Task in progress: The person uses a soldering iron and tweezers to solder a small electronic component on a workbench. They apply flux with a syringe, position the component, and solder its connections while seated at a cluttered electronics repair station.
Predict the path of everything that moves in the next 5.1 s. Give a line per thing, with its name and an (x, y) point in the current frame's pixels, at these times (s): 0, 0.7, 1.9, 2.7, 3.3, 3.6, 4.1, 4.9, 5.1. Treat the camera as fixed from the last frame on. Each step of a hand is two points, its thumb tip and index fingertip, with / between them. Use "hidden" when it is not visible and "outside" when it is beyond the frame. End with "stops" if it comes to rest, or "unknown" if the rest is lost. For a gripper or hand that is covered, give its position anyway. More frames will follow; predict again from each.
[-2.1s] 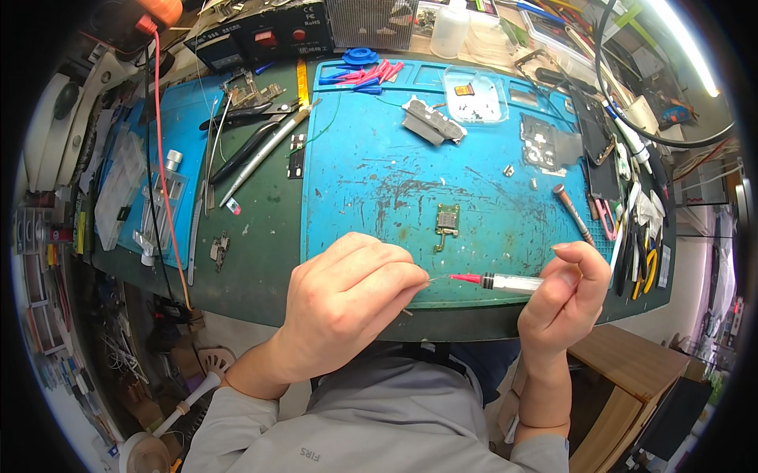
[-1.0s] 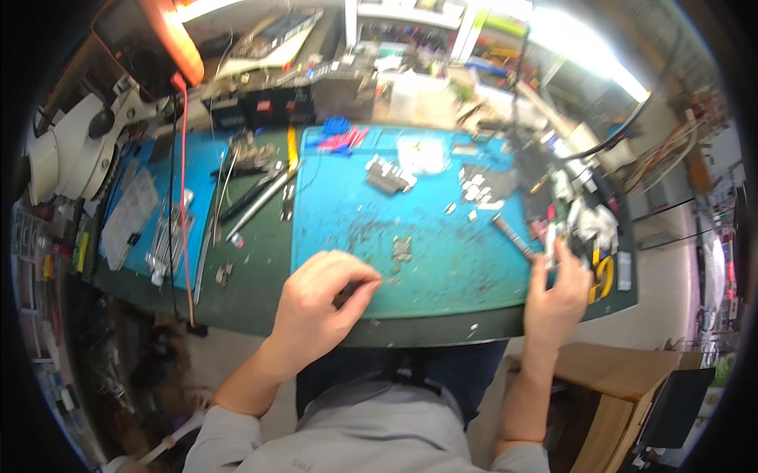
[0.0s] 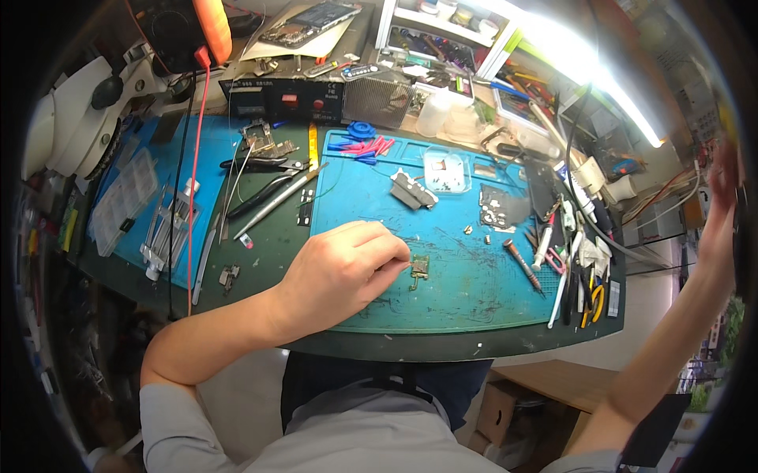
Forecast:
blue and yellow soldering iron: hidden (477, 345) (463, 346) (461, 348) (459, 351) (473, 352) (464, 349) stops
spool of copper desoldering braid: (391, 254) (399, 282) stops
left hand: (395, 265)/(397, 260) (379, 286)/(383, 280) stops

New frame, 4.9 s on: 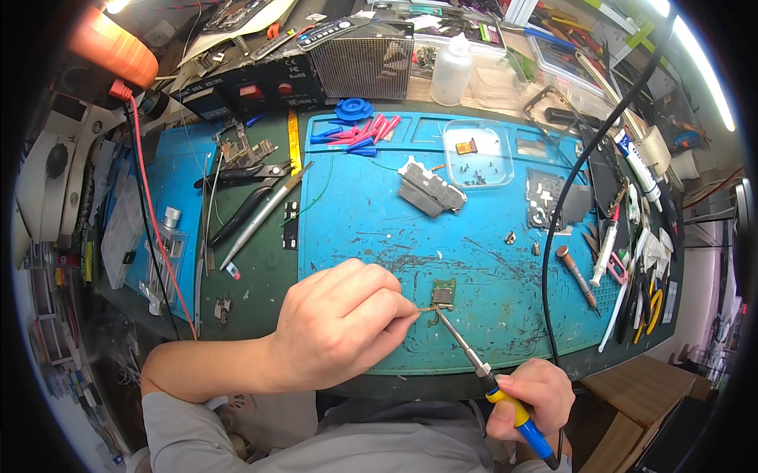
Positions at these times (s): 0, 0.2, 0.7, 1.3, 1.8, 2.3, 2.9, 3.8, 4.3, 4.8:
blue and yellow soldering iron: (493, 388) (492, 388) (494, 388) (492, 388) (513, 392) (499, 387) (493, 387) (488, 388) (490, 390) (508, 384)
spool of copper desoldering braid: (425, 310) (424, 309) (425, 310) (409, 312) (382, 320) (421, 311) (422, 311) (421, 310) (420, 310) (374, 321)
right hand: (487, 397)/(500, 380) (485, 398)/(498, 381) (486, 398)/(498, 382) (486, 401)/(500, 382) (504, 409)/(520, 384) (493, 401)/(507, 379) (488, 398)/(500, 379) (482, 397)/(493, 379) (482, 409)/(499, 382) (502, 399)/(517, 374)

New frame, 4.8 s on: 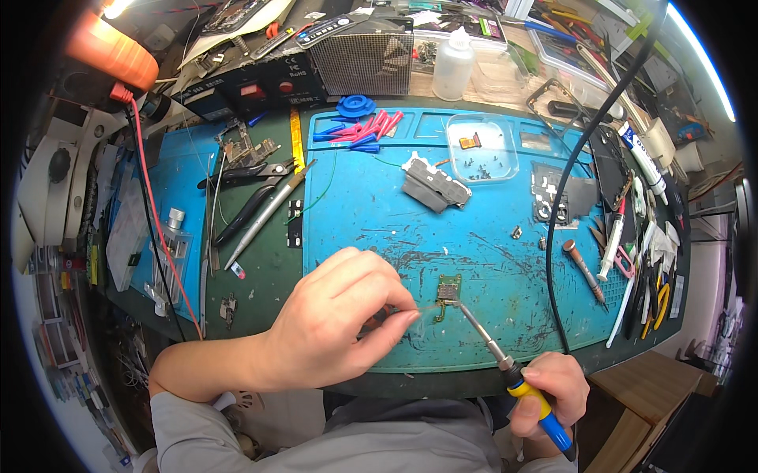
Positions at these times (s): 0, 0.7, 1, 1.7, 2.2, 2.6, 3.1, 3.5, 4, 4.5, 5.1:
blue and yellow soldering iron: (515, 381) (535, 370) (538, 365) (549, 371) hidden hidden hidden hidden hidden hidden hidden
spool of copper desoldering braid: (379, 319) (311, 237) (319, 244) stops
small green circuit board: (448, 290) (448, 290) (442, 301) (439, 307) stops
black component tape strip: (323, 31) (323, 31) (323, 31) (323, 31) (323, 31) (323, 31) (323, 31) (323, 31) (339, 24) (335, 45) (431, 298)
left hand: (401, 314)/(403, 308) (400, 294)/(437, 278) (422, 307)/(449, 284) (424, 319)/(408, 313) (429, 313)/(398, 306) (435, 319)/(426, 316) (420, 284)/(420, 286) (310, 103)/(302, 73) (323, 35)/(311, 27) (311, 64)/(305, 51) (423, 307)/(425, 284)
right hand: (510, 396)/(525, 371) (520, 391)/(544, 360) (526, 382)/(547, 353) (541, 401)/(564, 369) unknown

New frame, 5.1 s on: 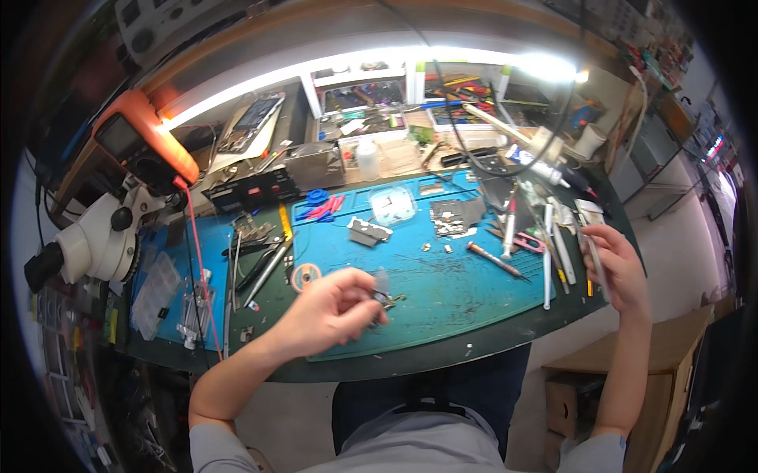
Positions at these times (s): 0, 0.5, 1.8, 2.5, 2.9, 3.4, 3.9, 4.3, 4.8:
metal tweezers: (597, 265) (448, 362) (437, 362) (449, 362) (440, 360) (439, 359) (439, 360) (449, 354) (477, 343)
black component tape strip: (379, 296) (394, 342) (394, 341) (389, 309) (396, 312) (397, 313) (397, 313) (399, 314) (294, 157)
left hand: (376, 304)/(378, 294) (393, 342)/(399, 345) (396, 341)/(394, 348) (385, 331)/(388, 311) (385, 335)/(388, 313) (384, 336)/(387, 314) (384, 336)/(387, 314) (384, 335)/(390, 315) (289, 167)/(287, 167)
right hand: (587, 251)/(580, 228) (425, 366)/(433, 340) (425, 364)/(422, 345) (430, 368)/(433, 345) (424, 368)/(427, 345) (427, 363)/(428, 345) (424, 365)/(425, 343) (435, 359)/(435, 339) (463, 342)/(457, 322)

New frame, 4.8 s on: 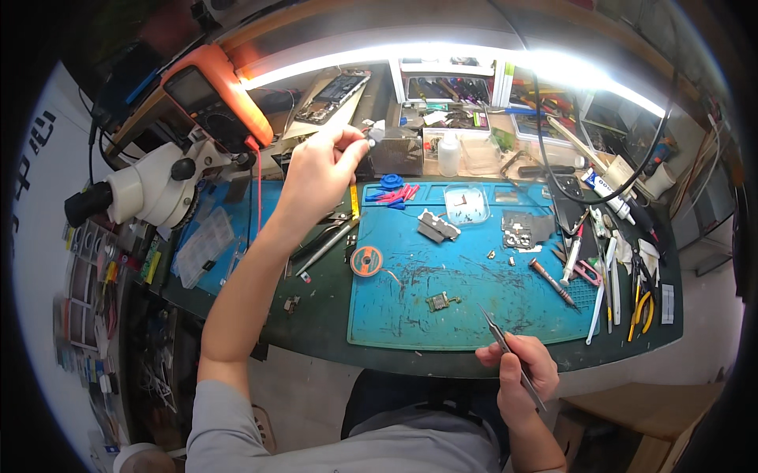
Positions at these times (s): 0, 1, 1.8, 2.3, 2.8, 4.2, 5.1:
metal tweezers: (515, 361) (488, 351) (488, 369) (487, 369) (485, 369) (614, 272) (617, 289)
left hand: (365, 148)/(363, 147) (426, 319)/(450, 290) (427, 333)/(442, 309) (428, 332)/(441, 309) unknown
right hand: (502, 357)/(501, 335) (477, 352)/(480, 331) (481, 362)/(471, 345) (481, 365)/(469, 346) (480, 364)/(467, 346) (620, 283)/(616, 246) unknown

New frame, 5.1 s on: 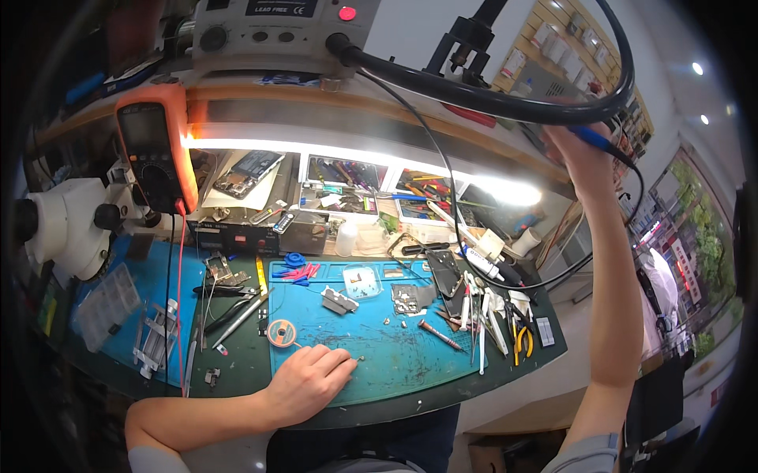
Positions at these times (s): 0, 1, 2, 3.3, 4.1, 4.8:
blue and yellow soldering iron: (574, 127) (435, 380) (430, 378) stops
right hand: (543, 108)/(542, 112) (443, 375)/(443, 372) (444, 365)/(437, 371) (441, 367)/(434, 371) stops

